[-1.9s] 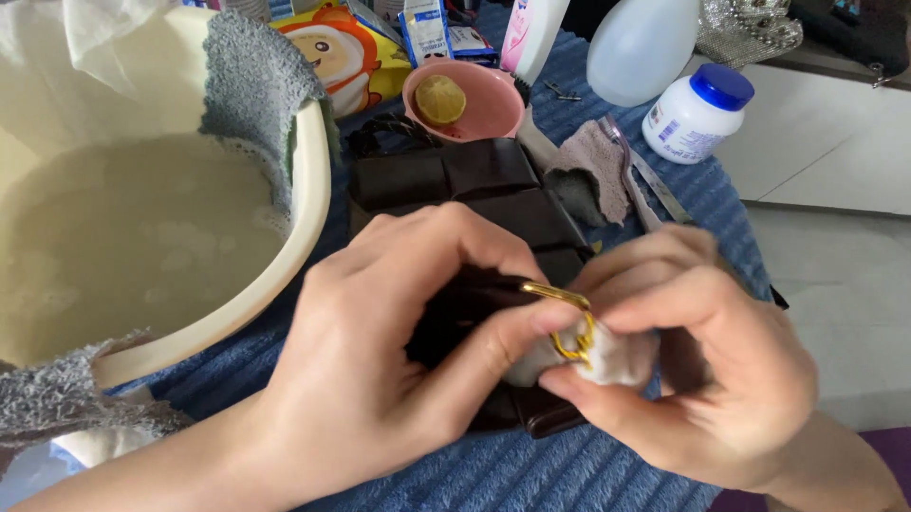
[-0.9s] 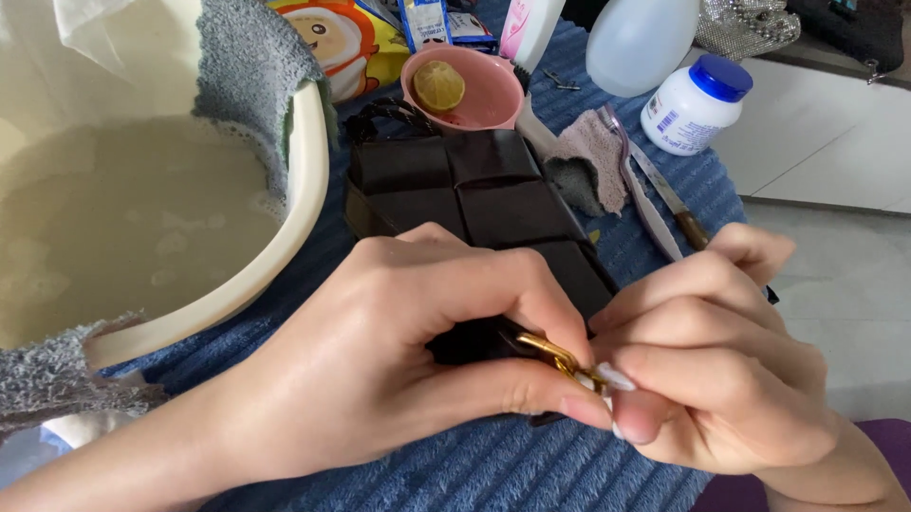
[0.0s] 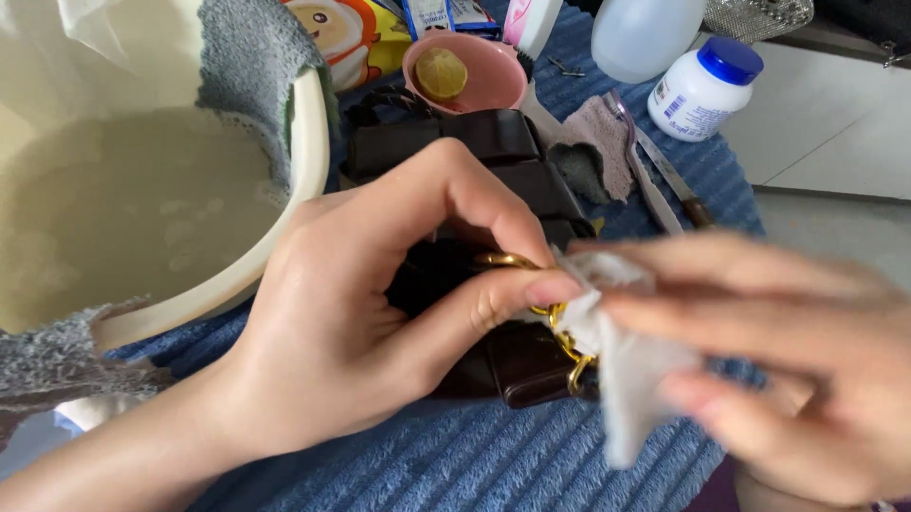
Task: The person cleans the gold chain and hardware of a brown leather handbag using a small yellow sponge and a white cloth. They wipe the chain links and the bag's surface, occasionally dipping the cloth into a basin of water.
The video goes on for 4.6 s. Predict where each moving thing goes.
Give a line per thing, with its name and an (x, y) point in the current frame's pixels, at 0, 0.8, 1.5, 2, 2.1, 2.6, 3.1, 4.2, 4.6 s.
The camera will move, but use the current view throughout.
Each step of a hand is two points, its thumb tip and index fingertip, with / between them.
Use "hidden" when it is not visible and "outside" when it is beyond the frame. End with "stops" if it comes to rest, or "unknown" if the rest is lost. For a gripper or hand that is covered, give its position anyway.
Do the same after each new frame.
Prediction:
dark brown leather handbag: (463, 249) (467, 242) (481, 247) (504, 234) (506, 234) (499, 236) (499, 247) (465, 270) (587, 337)
small white cloth wipe: (623, 348) (588, 341) (613, 342) (630, 390) (630, 394) (597, 419) (621, 407) (631, 293) (875, 346)
left hand: (546, 292)/(524, 256) (573, 423)/(574, 320) (566, 366)/(563, 315) (576, 426)/(573, 395) (573, 432)/(576, 397) (567, 415)/(573, 405) (555, 438)/(565, 403) (549, 410)/(603, 362) (545, 473)/(517, 388)
right hand: (689, 390)/(619, 314) (565, 338)/(591, 322) (590, 382)/(604, 307) (564, 412)/(623, 374) (602, 403)/(625, 380) (547, 423)/(595, 403) (640, 396)/(632, 399) (537, 218)/(536, 210) (792, 186)/(714, 223)

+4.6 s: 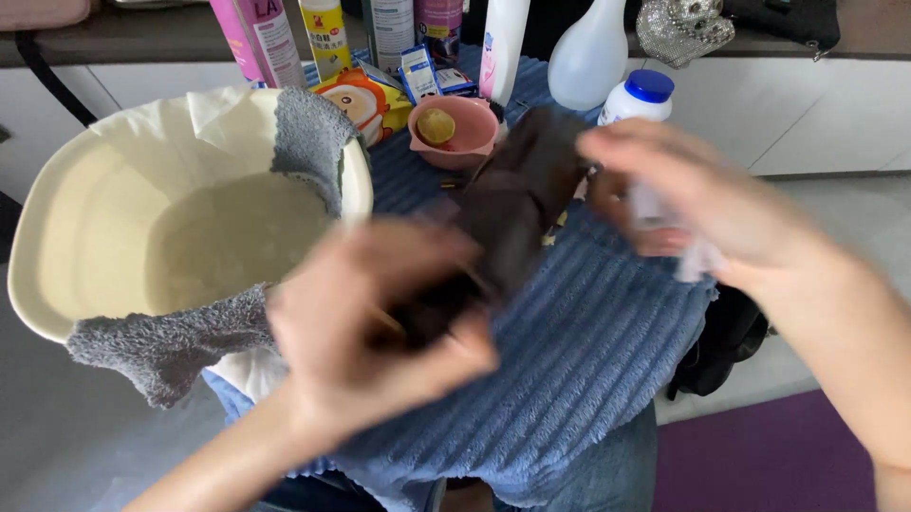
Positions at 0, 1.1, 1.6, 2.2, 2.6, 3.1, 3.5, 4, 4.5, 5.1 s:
dark brown leather handbag: (491, 228) (468, 266) (474, 265) (490, 265) (490, 267) (484, 263) (484, 261) (487, 263) (488, 268) (506, 264)
small white cloth wipe: (672, 230) (500, 251) (497, 261) (523, 352) (483, 345) (562, 247) (541, 365) (469, 348) (522, 380) (664, 275)
left hand: (489, 309)/(457, 246) (447, 264)/(413, 197) (440, 266)/(412, 207) (438, 273)/(411, 213) (440, 272)/(412, 210) (433, 262)/(401, 202) (432, 259)/(400, 198) (433, 265)/(404, 205) (432, 269)/(402, 208) (450, 272)/(433, 201)
right hand: (605, 150)/(585, 180) (517, 284)/(493, 253) (525, 289)/(505, 284) (565, 332)/(543, 337) (522, 369)/(491, 363) (580, 269)/(568, 267) (593, 373)/(569, 372) (517, 372)/(482, 374) (567, 387)/(540, 382) (642, 242)/(620, 223)

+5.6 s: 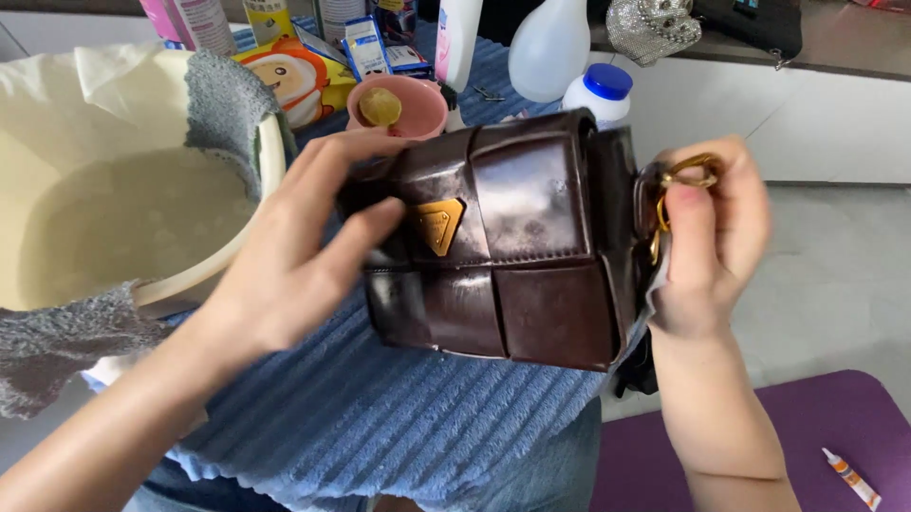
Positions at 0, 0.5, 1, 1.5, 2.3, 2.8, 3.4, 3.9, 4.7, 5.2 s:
dark brown leather handbag: (501, 242) (477, 242) (447, 248) (405, 250) (383, 174) (376, 168) (379, 174) (378, 176) (369, 168) (369, 164)
small white cloth wipe: (655, 292) (523, 333) (660, 301) (478, 265) (530, 303) (631, 287) (609, 323) (499, 337) (552, 285) (576, 304)
left hand: (385, 216)/(400, 143) (501, 297)/(561, 186) (489, 316)/(500, 281) (509, 313)/(500, 258) (494, 348)/(517, 292) (484, 335)/(494, 305) (491, 344)/(502, 310) (494, 328)/(507, 303) (497, 329)/(505, 306) (502, 335)/(498, 315)
right hand: (676, 191)/(669, 172) (566, 256)/(593, 248) (575, 353)/(576, 279) (520, 334)/(508, 329) (521, 356)/(502, 327) (650, 361)/(676, 334) (638, 410)/(614, 358) (518, 404)/(483, 377) (545, 308)/(570, 273) (597, 266)/(589, 260)

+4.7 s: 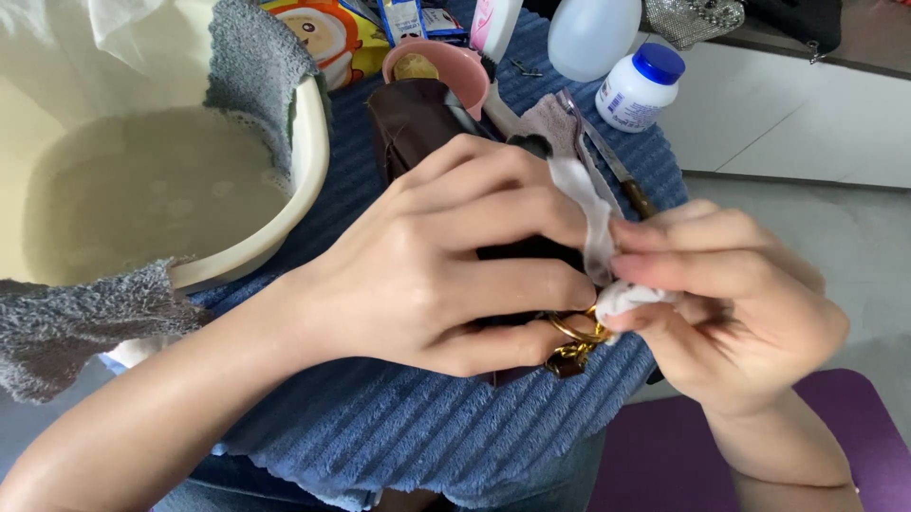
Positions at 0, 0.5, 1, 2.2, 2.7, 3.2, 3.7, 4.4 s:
dark brown leather handbag: (431, 139) (436, 134) (441, 130) (441, 138) (439, 133) (427, 125) stops
small white cloth wipe: (612, 277) (635, 298) (616, 267) (619, 323) (679, 290) (766, 323) (635, 277) (708, 332)
left hand: (567, 324)/(579, 301) (578, 332)/(573, 310) (580, 325)/(579, 299) (585, 304)/(562, 284) (590, 309)/(568, 289) (591, 269)/(549, 271) (589, 264)/(542, 269) (584, 255)/(536, 263)
right hand: (603, 301)/(634, 265) (659, 259)/(652, 251) (603, 285)/(627, 264) (587, 284)/(601, 267) (586, 309)/(670, 244) (870, 369)/(750, 221) (586, 375)/(585, 323) (701, 333)/(723, 314)

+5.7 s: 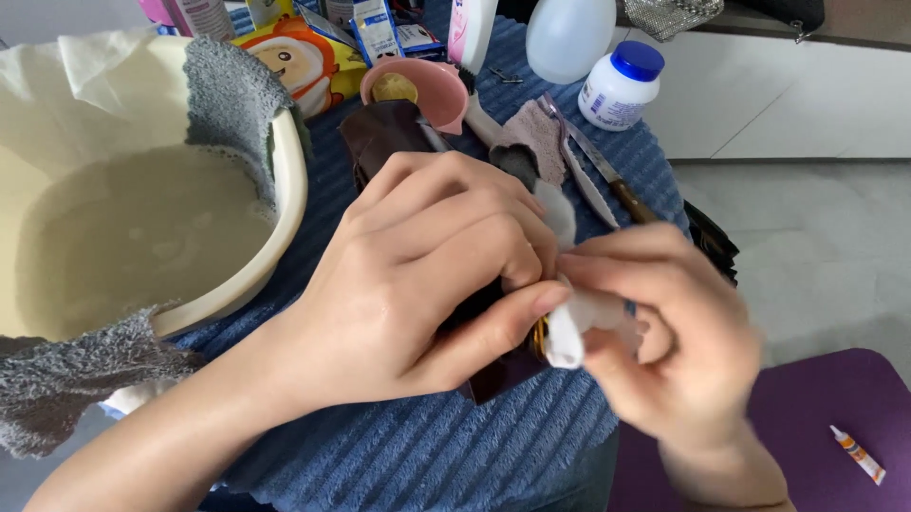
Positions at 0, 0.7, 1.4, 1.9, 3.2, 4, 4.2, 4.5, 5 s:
dark brown leather handbag: (399, 149) (398, 162) (406, 172) (417, 168) (407, 228) (387, 239) (394, 248) (385, 248) (374, 251)
small white cloth wipe: (576, 313) (594, 299) (619, 321) (593, 334) (620, 364) (633, 271) (574, 283) (581, 279) (601, 257)
left hand: (557, 294)/(524, 299) (567, 305)/(534, 297) (544, 330)/(558, 281) (542, 320)/(567, 276) (554, 387)/(553, 363) (489, 404)/(418, 405) (493, 418)/(418, 431) (508, 437)/(418, 443) (511, 450)/(451, 444)
right hand: (569, 335)/(572, 274) (595, 293)/(599, 259) (612, 351)/(611, 309) (617, 324)/(610, 299) (617, 394)/(607, 360) (619, 304)/(598, 262) (519, 338)/(542, 253) (560, 289)/(550, 266) (553, 298)/(511, 274)

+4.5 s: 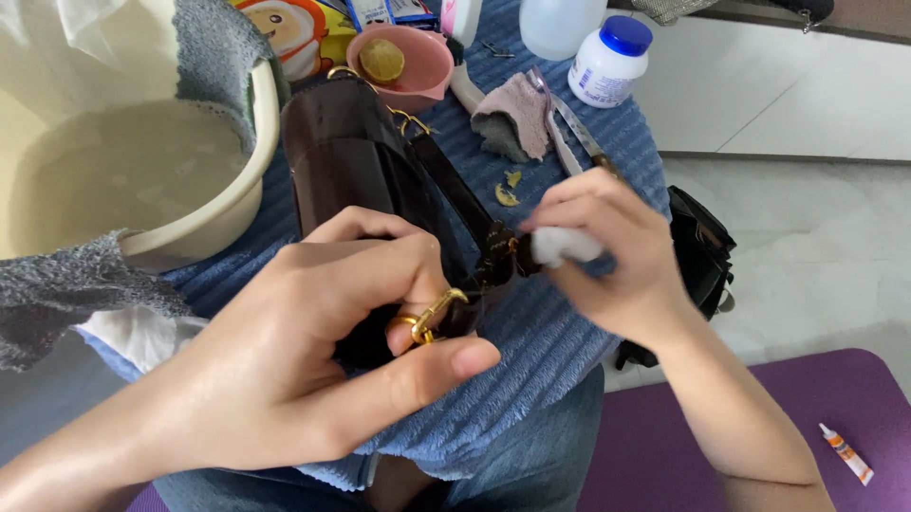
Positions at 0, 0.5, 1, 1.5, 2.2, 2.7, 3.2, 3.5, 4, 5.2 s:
dark brown leather handbag: (367, 185) (363, 200) (355, 196) (356, 201) (357, 198) (369, 148) (369, 185) (377, 172) (360, 158) (380, 170)
small white cloth wipe: (567, 246) (584, 221) (542, 210) (614, 218) (693, 250) (486, 409) (681, 366) (657, 283) (689, 251) (629, 269)
left hand: (477, 366)/(393, 367) (479, 378)/(424, 370) (489, 395)/(445, 379) (493, 387)/(451, 380) (508, 350)/(472, 336) (474, 269)/(437, 272) (516, 458)/(536, 345) (582, 341)/(537, 329) (556, 270)/(600, 276) (541, 342)/(622, 238)
right hand: (548, 258)/(536, 232) (538, 263)/(497, 235) (549, 237)/(457, 207) (577, 258)/(553, 221) (653, 295)/(630, 256) (454, 403)/(481, 386) (593, 377)/(603, 340) (605, 318)/(585, 263) (685, 276)/(712, 224) (599, 304)/(612, 306)

